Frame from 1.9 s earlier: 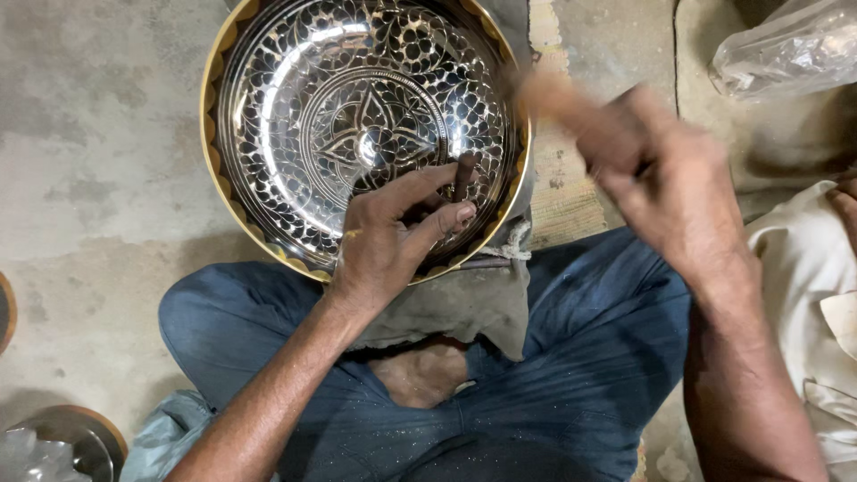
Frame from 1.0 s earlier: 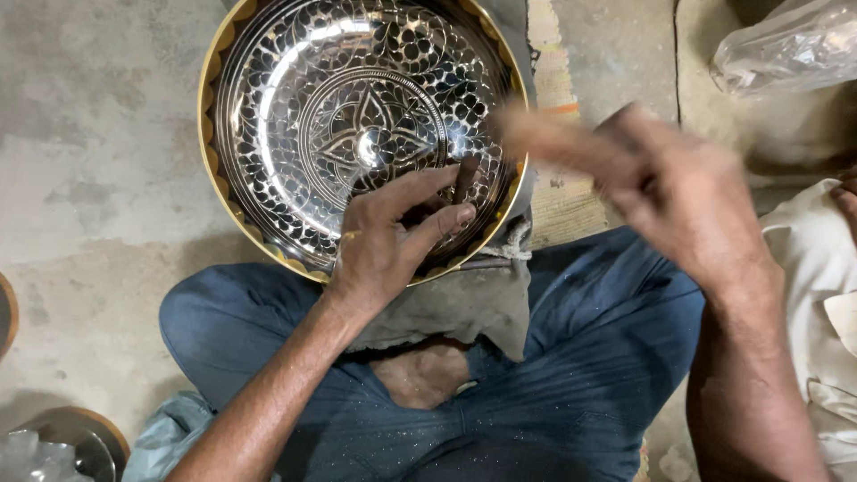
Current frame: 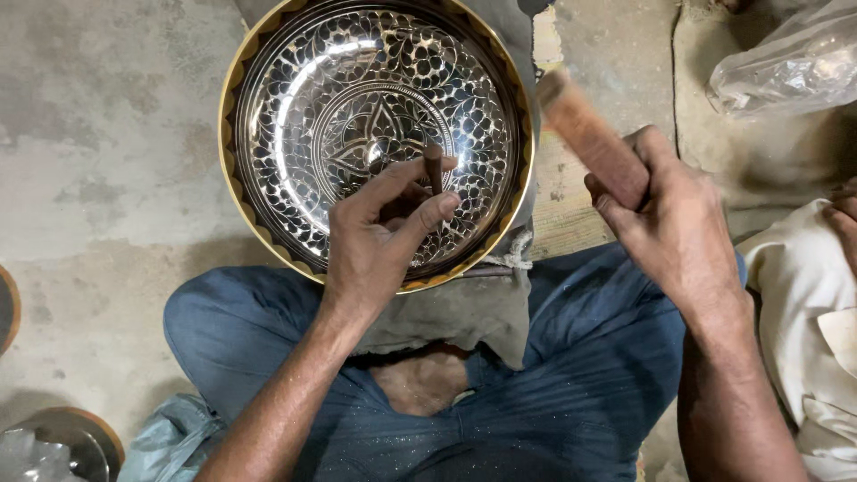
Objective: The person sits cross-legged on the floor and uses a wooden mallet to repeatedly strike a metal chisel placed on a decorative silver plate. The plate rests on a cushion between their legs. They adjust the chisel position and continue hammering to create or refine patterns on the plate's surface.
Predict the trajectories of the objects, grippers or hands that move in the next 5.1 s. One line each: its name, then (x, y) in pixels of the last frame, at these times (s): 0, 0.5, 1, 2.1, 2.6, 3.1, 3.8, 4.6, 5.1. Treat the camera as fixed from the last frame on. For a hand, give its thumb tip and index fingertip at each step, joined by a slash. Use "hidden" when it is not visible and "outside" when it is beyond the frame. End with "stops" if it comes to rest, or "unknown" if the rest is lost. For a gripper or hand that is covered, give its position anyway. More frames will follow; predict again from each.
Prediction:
wooden mallet: (609, 158) (549, 169) (571, 120) (570, 129) (566, 144) (568, 163) (566, 163) (585, 132) (562, 168)
metal chisel: (435, 174) (449, 179) (445, 179) (451, 182) (451, 182) (450, 191) stops
right hand: (600, 195)/(630, 173) (569, 202)/(571, 153) (578, 163)/(596, 115) (584, 166)/(598, 130) (597, 171)/(598, 140) (593, 187)/(593, 141) (590, 189)/(590, 141) (590, 185)/(608, 146) (608, 190)/(603, 165)

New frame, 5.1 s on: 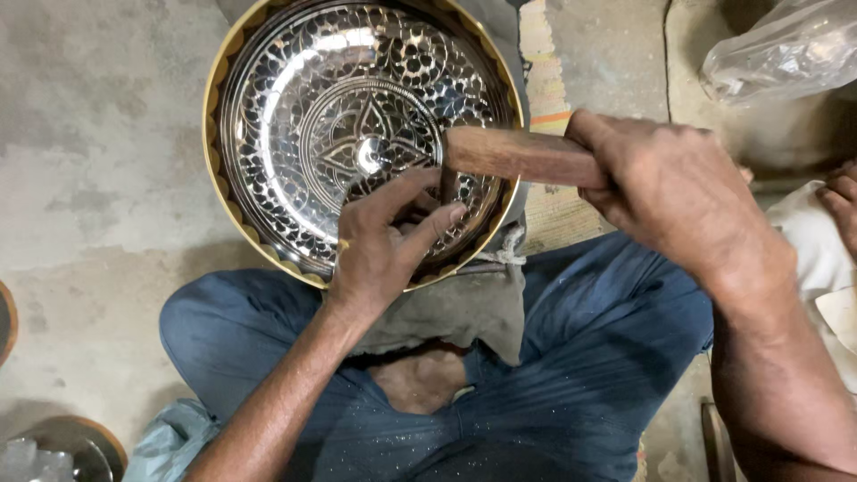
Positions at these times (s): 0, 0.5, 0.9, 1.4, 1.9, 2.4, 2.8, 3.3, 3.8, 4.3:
wooden mallet: (556, 161) (553, 163) (574, 131) (542, 166) (540, 182) (542, 201) (529, 194) (532, 169) (524, 187) (509, 129)
metal chisel: (447, 187) (448, 190) (447, 189) (445, 194) (437, 199) (266, 309) (356, 262) (384, 197) (399, 194) (404, 193)
engraved silver plate with gold rim: (364, 135) (364, 135) (364, 135) (364, 135) (364, 135) (376, 152) (381, 143) (379, 134) stops
left hand: (456, 215)/(446, 186) (456, 218)/(446, 184) (452, 220)/(444, 185) (455, 221)/(442, 184) (445, 228)/(434, 193) (289, 302)/(274, 290) (377, 270)/(365, 266) (409, 217)/(387, 184) (420, 213)/(398, 193) (422, 213)/(399, 193)
right hand: (603, 182)/(597, 157) (597, 186)/(595, 152) (585, 171)/(593, 134) (590, 176)/(586, 168) (567, 199)/(571, 175) (514, 234)/(526, 201) (500, 228)/(510, 192) (505, 208)/(512, 181) (531, 232)/(542, 197) (532, 143)/(524, 97)

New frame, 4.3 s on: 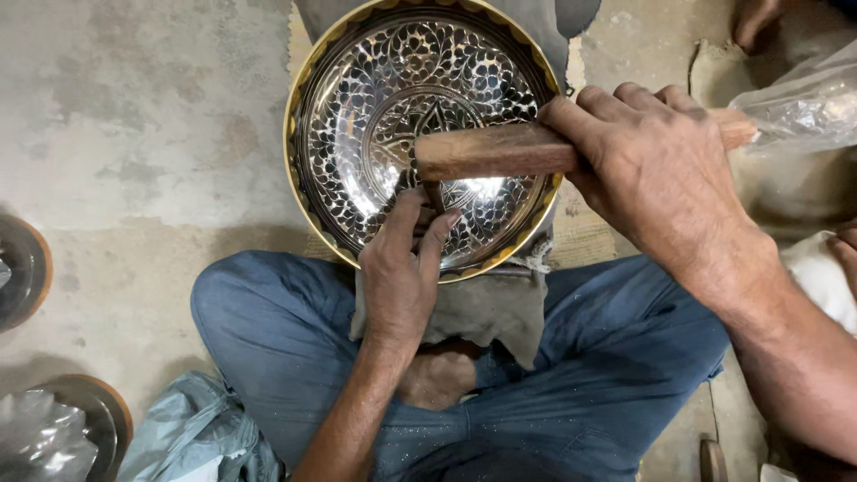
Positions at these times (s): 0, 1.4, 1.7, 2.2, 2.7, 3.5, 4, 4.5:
wooden mallet: (542, 149) (538, 151) (526, 102) (521, 105) (525, 155) (567, 91) (564, 98) (530, 117)
right hand: (562, 164)/(560, 120) (560, 152)/(560, 123) (556, 155)/(569, 107) (554, 147)/(571, 94) (557, 161)/(573, 132) (571, 149)/(594, 92) (547, 142)/(567, 92) (556, 176)/(571, 135)

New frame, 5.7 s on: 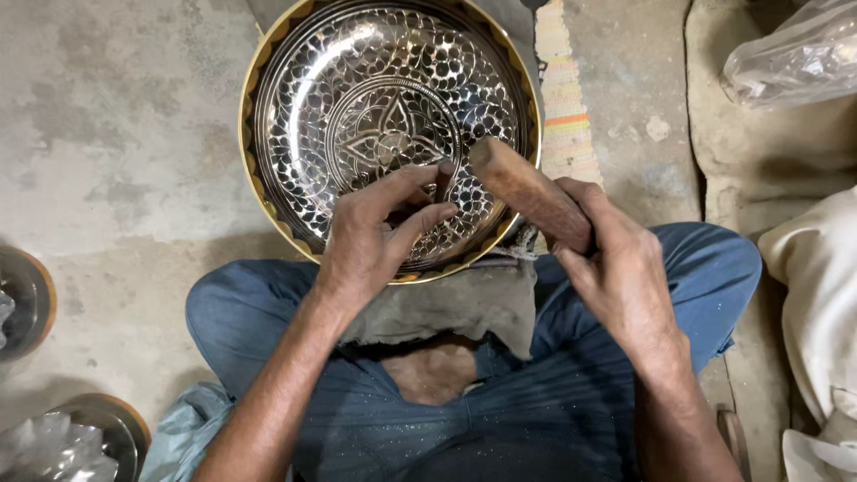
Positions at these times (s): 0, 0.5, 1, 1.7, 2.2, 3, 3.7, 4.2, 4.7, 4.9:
wooden mallet: (542, 204) (507, 167) (533, 191) (547, 148) (555, 147) (541, 170) (539, 171) (563, 148) (539, 177) (551, 157)
metal chisel: (442, 185) (412, 200) (435, 192) (434, 187) stops
left hand: (446, 217)/(442, 178) (426, 205)/(411, 187) (443, 215)/(437, 183) (443, 219)/(429, 179) (446, 219)/(435, 180) (444, 219)/(434, 181) (447, 218)/(434, 180) (444, 220)/(436, 183) (442, 214)/(434, 176) (441, 211)/(432, 176)
right hand: (555, 242)/(563, 182) (552, 184)/(533, 131) (558, 218)/(557, 172) (573, 188)/(590, 159) (575, 184)/(589, 146) (589, 183)/(597, 160) (600, 178)/(599, 165) (594, 174)/(618, 150) (580, 204)/(587, 177) (592, 195)/(601, 181)

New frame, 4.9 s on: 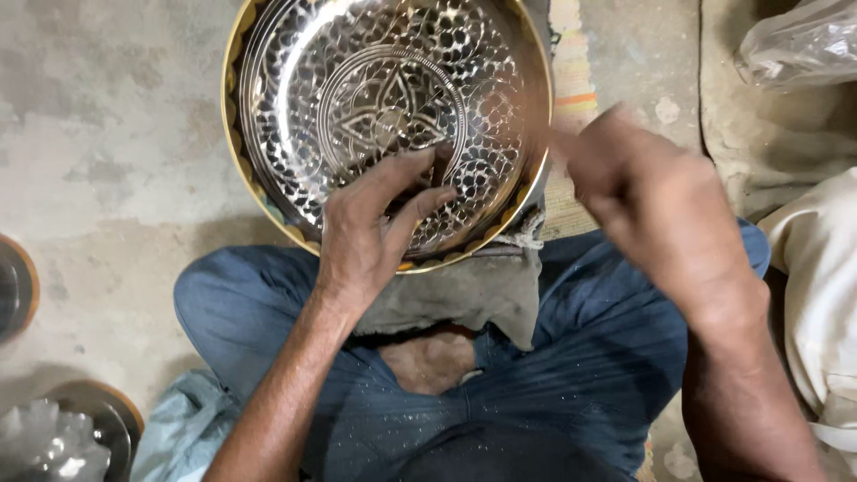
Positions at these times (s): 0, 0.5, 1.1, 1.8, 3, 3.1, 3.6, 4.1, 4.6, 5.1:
wooden mallet: (556, 141) (542, 167) (543, 173) (544, 188) (600, 119) (543, 167) (542, 168) (540, 162) (551, 147) (557, 138)
right hand: (597, 181)/(608, 167) (590, 182)/(594, 163) (597, 189)/(600, 181) (582, 221)/(593, 190) (570, 183)/(610, 160) (576, 198)/(587, 169) (581, 192)/(594, 163) (572, 176)/(589, 157) (586, 158)/(591, 146) (578, 162)/(594, 137)

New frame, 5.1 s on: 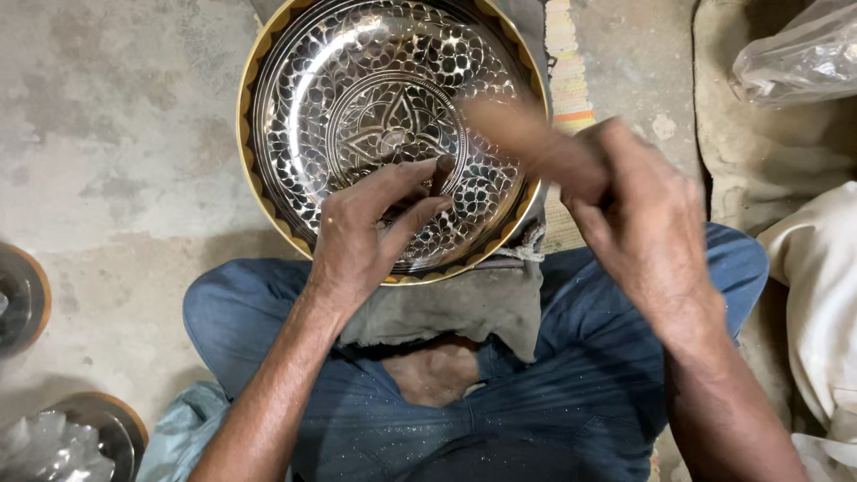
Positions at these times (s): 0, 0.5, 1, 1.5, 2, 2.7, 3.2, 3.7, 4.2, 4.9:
wooden mallet: (556, 154) (565, 155) (560, 160) (591, 138) (540, 169) (529, 167) (509, 142) (515, 144) (513, 101) (518, 137)
metal chisel: (439, 178) (436, 177) (437, 178) (436, 179) (434, 181) (405, 172) (405, 183) (404, 191) (405, 173) (403, 184)
left hand: (442, 209)/(439, 169) (436, 208)/(433, 169) (440, 208)/(436, 171) (437, 209)/(432, 168) (438, 213)/(435, 170) (425, 198)/(404, 169) (420, 194)/(403, 177) (423, 194)/(405, 179) (422, 194)/(400, 171) (419, 192)/(401, 178)
right hand: (577, 177)/(592, 153) (585, 183)/(607, 161) (578, 192)/(592, 161) (565, 169)/(597, 146) (570, 218)/(584, 176) (561, 208)/(573, 164) (538, 158)/(547, 117) (559, 138)/(561, 117) (559, 134)/(581, 105) (552, 144)/(559, 110)

